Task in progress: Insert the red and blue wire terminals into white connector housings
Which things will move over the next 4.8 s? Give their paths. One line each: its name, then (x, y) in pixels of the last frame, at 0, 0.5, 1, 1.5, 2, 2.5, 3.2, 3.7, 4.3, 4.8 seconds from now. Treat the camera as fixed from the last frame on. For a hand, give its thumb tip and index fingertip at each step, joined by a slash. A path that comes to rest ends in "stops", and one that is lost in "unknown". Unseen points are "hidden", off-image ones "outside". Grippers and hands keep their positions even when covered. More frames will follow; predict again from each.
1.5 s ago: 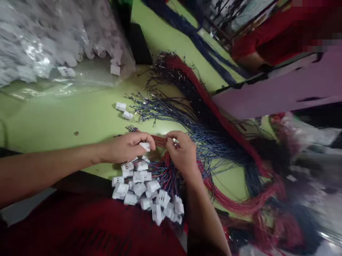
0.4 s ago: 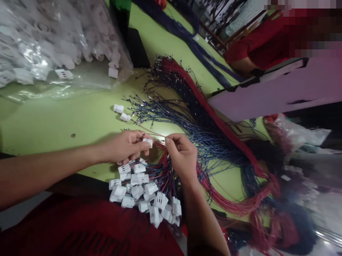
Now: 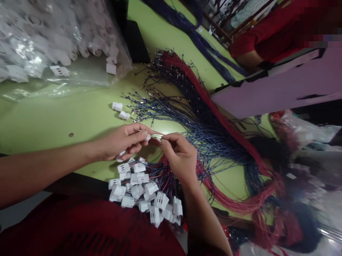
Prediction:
blue wire with terminal: hidden hidden hidden hidden (206, 114) (218, 119) (75, 132) (156, 137) (170, 123) (93, 99)
left hand: (148, 135)/(151, 135) (150, 137)/(150, 139) (151, 138)/(147, 143) (149, 136)/(147, 142) (149, 135)/(148, 139) (150, 136)/(149, 138) (151, 140)/(146, 147) (150, 138)/(153, 141) (155, 149)/(162, 143) (152, 153)/(152, 158)
right hand: (163, 140)/(159, 140) (157, 143)/(153, 147) (159, 139)/(155, 143) (154, 142)/(149, 146) (213, 110)/(211, 108) (229, 115)/(228, 121) (131, 96)/(129, 97) (166, 138)/(163, 136) (169, 123)/(164, 123) (96, 104)/(106, 110)

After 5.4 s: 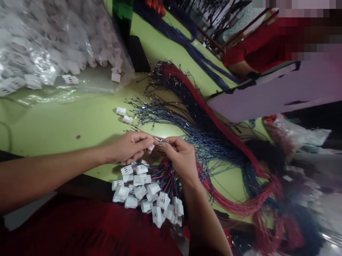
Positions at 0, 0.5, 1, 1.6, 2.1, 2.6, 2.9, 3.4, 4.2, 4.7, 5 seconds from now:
white connector housing: (151, 147) (150, 143) (151, 147) (150, 145) (149, 144) (150, 147) (151, 148) (151, 148) (149, 147) (150, 147) (173, 162)
left hand: (153, 140)/(153, 149) (151, 139)/(152, 141) (153, 140)/(149, 145) (152, 138)/(149, 142) (150, 138)/(150, 142) (152, 141)/(149, 145) (152, 141)/(150, 145) (152, 143)/(149, 145) (151, 140)/(147, 146) (151, 142)/(148, 146) (141, 119)/(144, 124)
right hand: (161, 142)/(160, 144) (161, 146)/(160, 152) (157, 146)/(154, 152) (167, 140)/(162, 144) (158, 148)/(158, 162) (158, 147)/(156, 151) (159, 147)/(157, 154) (158, 148)/(156, 157) (158, 147)/(156, 150) (154, 146)/(152, 149) (169, 146)/(163, 151)

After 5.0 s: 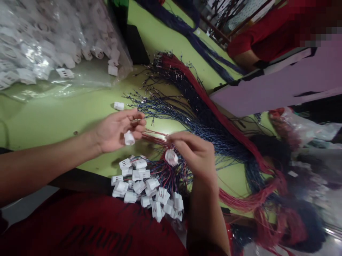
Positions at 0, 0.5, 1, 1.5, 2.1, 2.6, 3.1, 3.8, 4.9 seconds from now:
white connector housing: (172, 157) (154, 154) (134, 151) stops
white connector housing: (129, 138) (146, 148) (144, 137) (144, 133) (137, 129) (147, 146) (148, 146) (143, 130) (145, 137)
left hand: (138, 114)/(142, 119) (152, 152)/(155, 144) (151, 139)/(150, 137) (149, 133)/(146, 130) (140, 124)/(145, 123) (154, 149)/(154, 145) (153, 147)/(154, 145) (148, 129)/(147, 129) (152, 137)/(151, 138)
right hand: (168, 141)/(162, 146) (177, 139)/(176, 141) (184, 129)/(172, 132) (195, 145)/(190, 145) (171, 141)/(167, 143) (208, 168)/(204, 171) (201, 186)/(200, 195) (159, 133)/(157, 133) (154, 140)/(150, 144)

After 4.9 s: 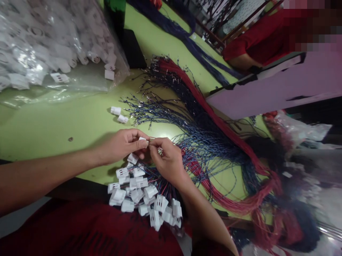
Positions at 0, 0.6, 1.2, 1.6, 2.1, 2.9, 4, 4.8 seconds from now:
red wire with terminal: (150, 144) (157, 145) (156, 145) (155, 145) (154, 144) (150, 143) hidden (153, 143)
blue wire with terminal: hidden (171, 114) (141, 131) (155, 133) (155, 138) (150, 141) (150, 139) (154, 139)
left hand: (150, 142)/(149, 143) (149, 140)/(148, 140) (151, 140)/(148, 143) (148, 136)/(150, 139) (148, 135)/(146, 139) (149, 135)/(146, 142) stops
right hand: (153, 145)/(148, 150) (179, 117)/(175, 117) (151, 133)/(147, 136) (161, 136)/(159, 135) (162, 139)/(159, 142) (153, 144)/(150, 148) (151, 142)/(150, 144) (157, 142)/(154, 149)

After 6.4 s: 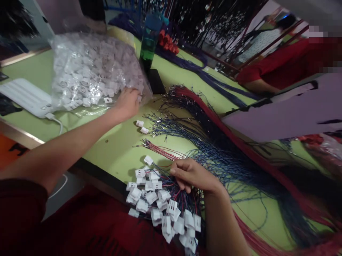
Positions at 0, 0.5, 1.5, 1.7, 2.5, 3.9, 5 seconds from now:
white connector housing: hidden hidden (160, 159) (158, 157) (159, 147) (160, 150) (160, 150)
white connector housing: hidden hidden (148, 156) (150, 153) (148, 145) (150, 147) (150, 146)
left hand: (141, 102)/(142, 103) (139, 105)/(138, 106) (161, 163)/(168, 156) (163, 159)/(162, 157) (160, 145)/(161, 147) (162, 149)/(163, 149) (161, 149)/(163, 150)
right hand: (167, 170)/(175, 179) (167, 168)/(175, 178) (172, 150)/(170, 151) (177, 152)/(173, 155) (173, 151)/(169, 153) (165, 152)/(162, 158) (173, 147)/(171, 147)

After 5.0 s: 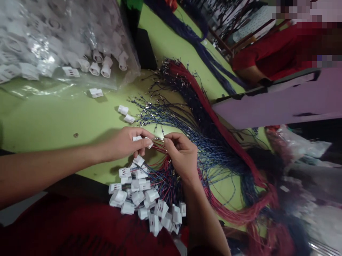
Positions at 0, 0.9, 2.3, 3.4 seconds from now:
left hand: (151, 142)/(153, 142) (151, 136)/(152, 139) (151, 136)/(150, 140) (152, 139)/(149, 145)
right hand: (165, 139)/(162, 139) (164, 147)/(162, 150) (161, 146)/(160, 153) (156, 146)/(153, 155)

